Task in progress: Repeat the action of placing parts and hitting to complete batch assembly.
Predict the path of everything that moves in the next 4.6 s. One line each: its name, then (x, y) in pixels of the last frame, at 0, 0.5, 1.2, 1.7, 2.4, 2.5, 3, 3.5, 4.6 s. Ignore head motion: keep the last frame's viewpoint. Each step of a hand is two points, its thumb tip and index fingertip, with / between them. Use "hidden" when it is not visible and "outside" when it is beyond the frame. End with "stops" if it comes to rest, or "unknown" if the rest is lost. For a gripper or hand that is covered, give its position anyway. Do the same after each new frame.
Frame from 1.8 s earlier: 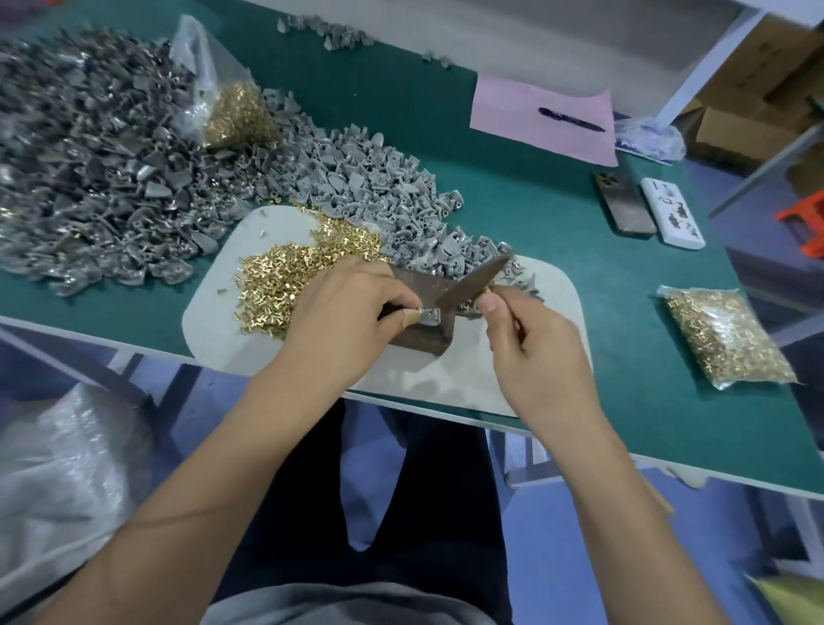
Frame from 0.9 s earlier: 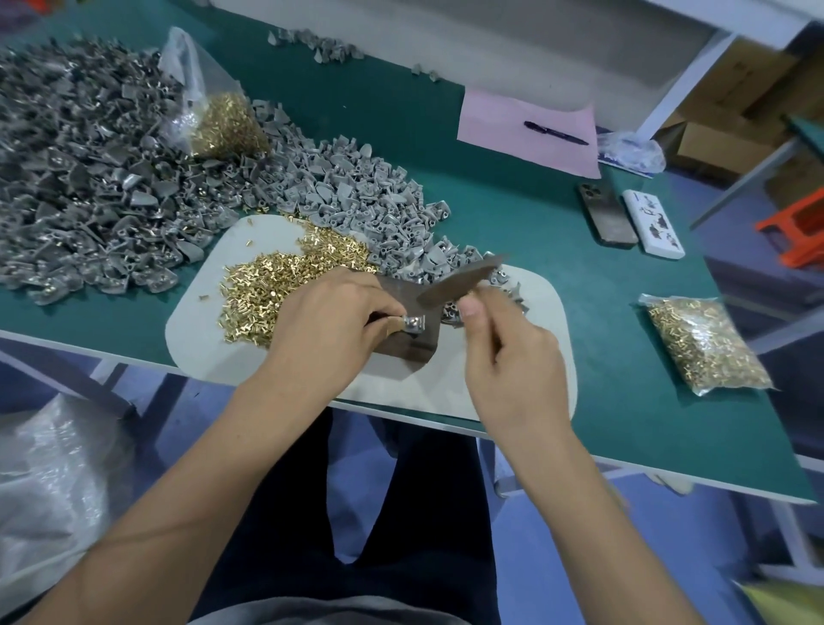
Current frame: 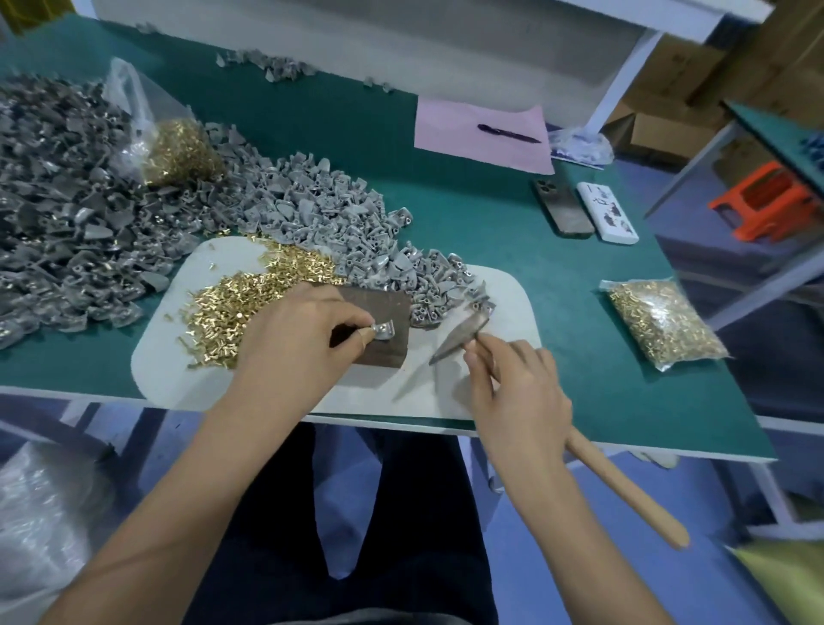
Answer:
hammer with wooden handle: (463, 334) (457, 351) stops
small gray part: (382, 331) (343, 331) (125, 343) (117, 321) hidden hidden hidden hidden hidden
small gray part: hidden hidden hidden hidden hidden hidden hidden (426, 276) (334, 324)
left hand: (371, 328)/(372, 324) (331, 339)/(333, 333) (109, 353)/(109, 354) (114, 328)/(104, 331) (375, 306)/(369, 309) (395, 305)/(387, 304) (440, 299)/(413, 284) (430, 276)/(423, 272) (330, 328)/(329, 318)
right hand: (473, 353)/(475, 343) (352, 328)/(354, 316) (152, 304)/(159, 307) (163, 292)/(171, 298) (456, 290)/(442, 274) (466, 299)/(452, 282) (461, 309)/(459, 302) (461, 315)/(457, 309) (346, 321)/(339, 321)

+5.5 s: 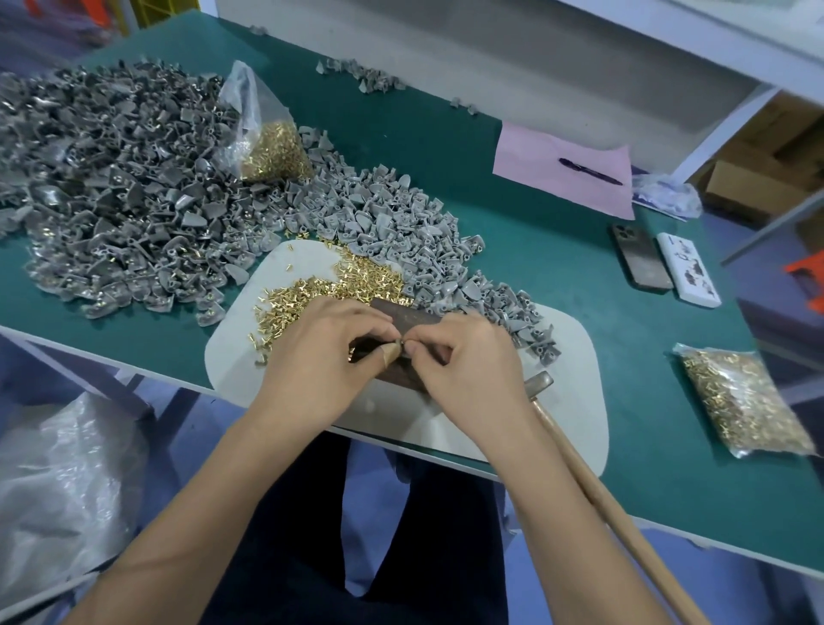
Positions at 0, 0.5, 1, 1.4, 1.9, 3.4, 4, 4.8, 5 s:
hammer with wooden handle: (536, 387) (519, 403) (556, 369) (510, 338) (526, 363) (481, 351) (478, 353) (479, 349) (513, 339)
small gray part: (402, 345) (417, 359) (433, 374) (434, 375) (434, 386) (441, 370) stops
left hand: (395, 348)/(398, 340) (404, 355)/(408, 349) (421, 371)/(428, 362) (422, 370)/(427, 362) (420, 381)/(428, 373) (436, 360)/(436, 351) stops
right hand: (410, 343)/(397, 347) (541, 379)/(545, 368) (561, 387)/(560, 397) (495, 372)/(488, 373) (524, 372)/(499, 399) (493, 359)/(483, 358) (493, 359)/(484, 356) (499, 356)/(493, 362) (515, 357)/(508, 361)

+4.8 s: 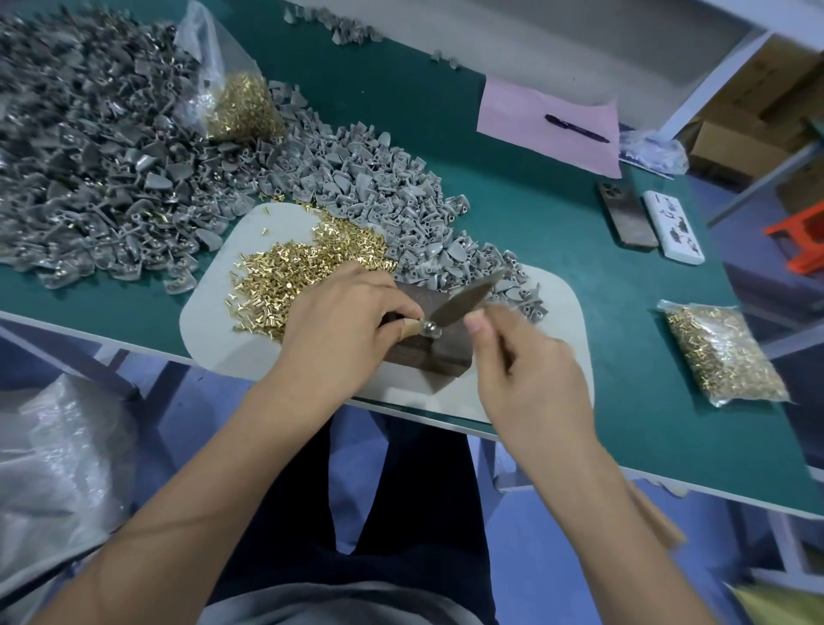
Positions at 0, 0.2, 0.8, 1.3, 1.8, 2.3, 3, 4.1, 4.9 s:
hammer with wooden handle: (465, 302) (497, 288) (532, 366) (542, 353) stops
dark metal anvil block: (427, 338) (427, 338) (427, 338) (435, 329) (462, 333) (453, 346) (440, 342) stops
small gray part: (430, 330) (431, 329) (431, 329) (425, 316) (455, 334) (441, 337) (166, 303) hidden hidden
left hand: (426, 321)/(420, 313) (427, 321)/(420, 314) (420, 323)/(419, 314) (408, 315)/(414, 310) (442, 335)/(444, 327) (426, 337)/(432, 333) (147, 325)/(139, 309) (269, 306)/(270, 304) (434, 266)/(436, 291)
right hand: (486, 311)/(479, 319) (502, 311)/(495, 318) (544, 394)/(550, 382) (464, 316)/(459, 315) (487, 329)/(497, 320) (500, 330)/(508, 308) (173, 291)/(181, 292) (326, 275)/(315, 264) (468, 325)/(469, 328)

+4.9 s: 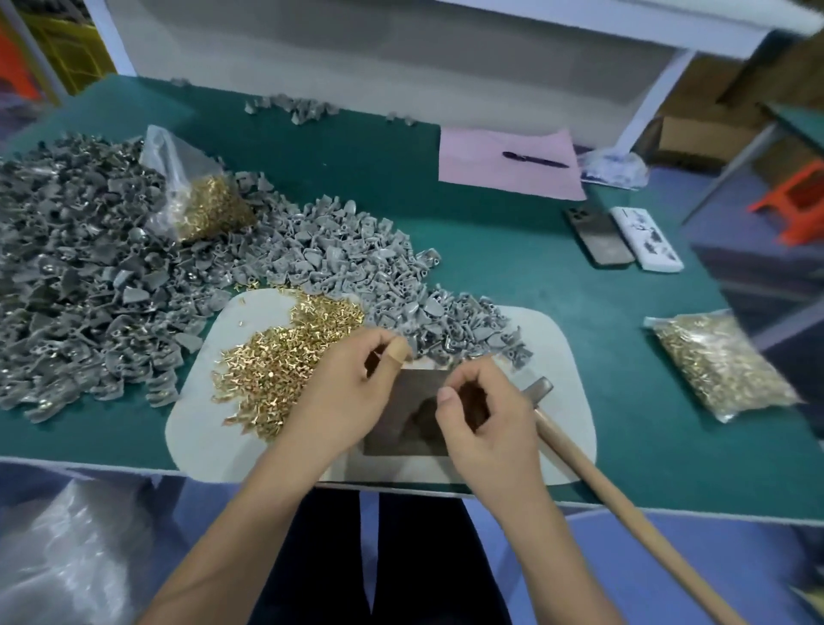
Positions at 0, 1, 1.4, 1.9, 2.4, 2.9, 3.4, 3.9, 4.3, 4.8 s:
small gray part: hidden (412, 335) (426, 392) (425, 402) (426, 409) (413, 420) (406, 422) (410, 416) (414, 391) (414, 386)
left hand: (405, 338)/(410, 362) (406, 342)/(418, 324) (419, 403)/(425, 378) (419, 390)/(419, 372) (421, 417)/(429, 404) (397, 420)/(404, 405) (398, 419)/(402, 407) (406, 416)/(405, 408) (409, 394)/(407, 385) (410, 390)/(408, 377)
right hand: (447, 393)/(448, 396) (452, 399)/(453, 403) (449, 385)/(448, 388) (476, 400)/(477, 407) (470, 402)/(472, 409) (425, 410)/(426, 414) (416, 417)/(413, 418) (421, 415)/(419, 419) (426, 394)/(424, 393) (430, 387)/(421, 392)

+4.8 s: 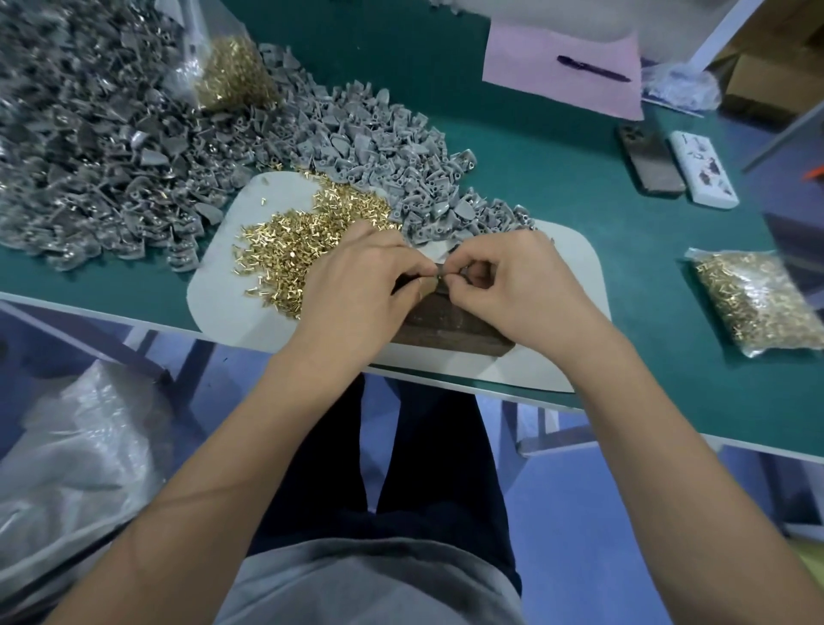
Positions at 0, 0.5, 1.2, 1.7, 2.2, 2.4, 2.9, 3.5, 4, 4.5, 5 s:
hammer with wooden handle: (568, 302) (568, 302) (547, 315) (541, 252) (516, 254) (503, 261) (548, 241) (545, 268) (527, 326) (558, 311) (558, 311)
small gray part: (440, 277) (441, 281) (475, 291) (473, 292) (473, 292) (473, 293) (472, 292) (471, 292) (465, 303) (266, 275) (184, 258)
left hand: (436, 280)/(434, 268) (439, 273)/(437, 262) (466, 287)/(464, 278) (468, 287)/(462, 277) (465, 290)/(462, 279) (467, 289)/(461, 278) (465, 290)/(461, 277) (462, 289)/(456, 278) (446, 297)/(445, 286) (252, 279)/(253, 270) (177, 258)/(175, 259)
right hand: (456, 280)/(447, 282) (454, 288)/(459, 292) (560, 351)/(575, 339) (562, 273)/(541, 301) (549, 270)/(528, 265) (542, 270)/(522, 263) (565, 271)/(547, 257) (585, 291)/(577, 272) (496, 308)/(494, 292) (278, 267)/(274, 267) (191, 248)/(196, 250)

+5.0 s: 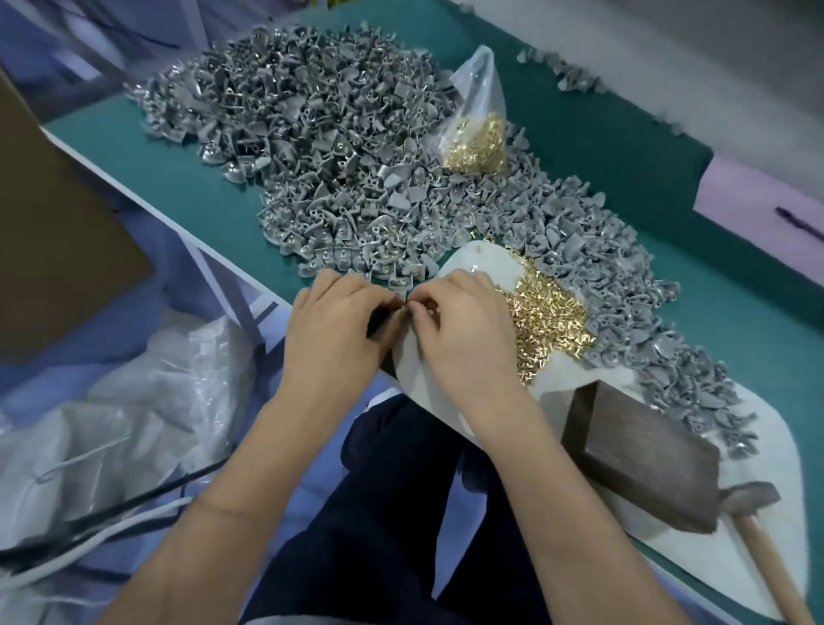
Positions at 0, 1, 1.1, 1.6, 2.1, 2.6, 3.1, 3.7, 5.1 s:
small gray part: hidden hidden hidden hidden hidden hidden hidden (634, 357) (653, 451)
left hand: (403, 305)/(395, 301) (424, 332)/(425, 326) (425, 332)/(428, 327) (524, 357)/(534, 362) (619, 362)/(614, 339) (618, 374)/(618, 343) (595, 357)/(609, 344) (630, 356)/(624, 349) (652, 450)/(647, 439)
right hand: (415, 299)/(414, 300) (469, 308)/(458, 302) (476, 317)/(469, 297) (653, 360)/(640, 347) (698, 422)/(691, 411) (689, 423)/(685, 413) (690, 423)/(684, 414) (688, 420)/(682, 411) (660, 449)/(653, 444)

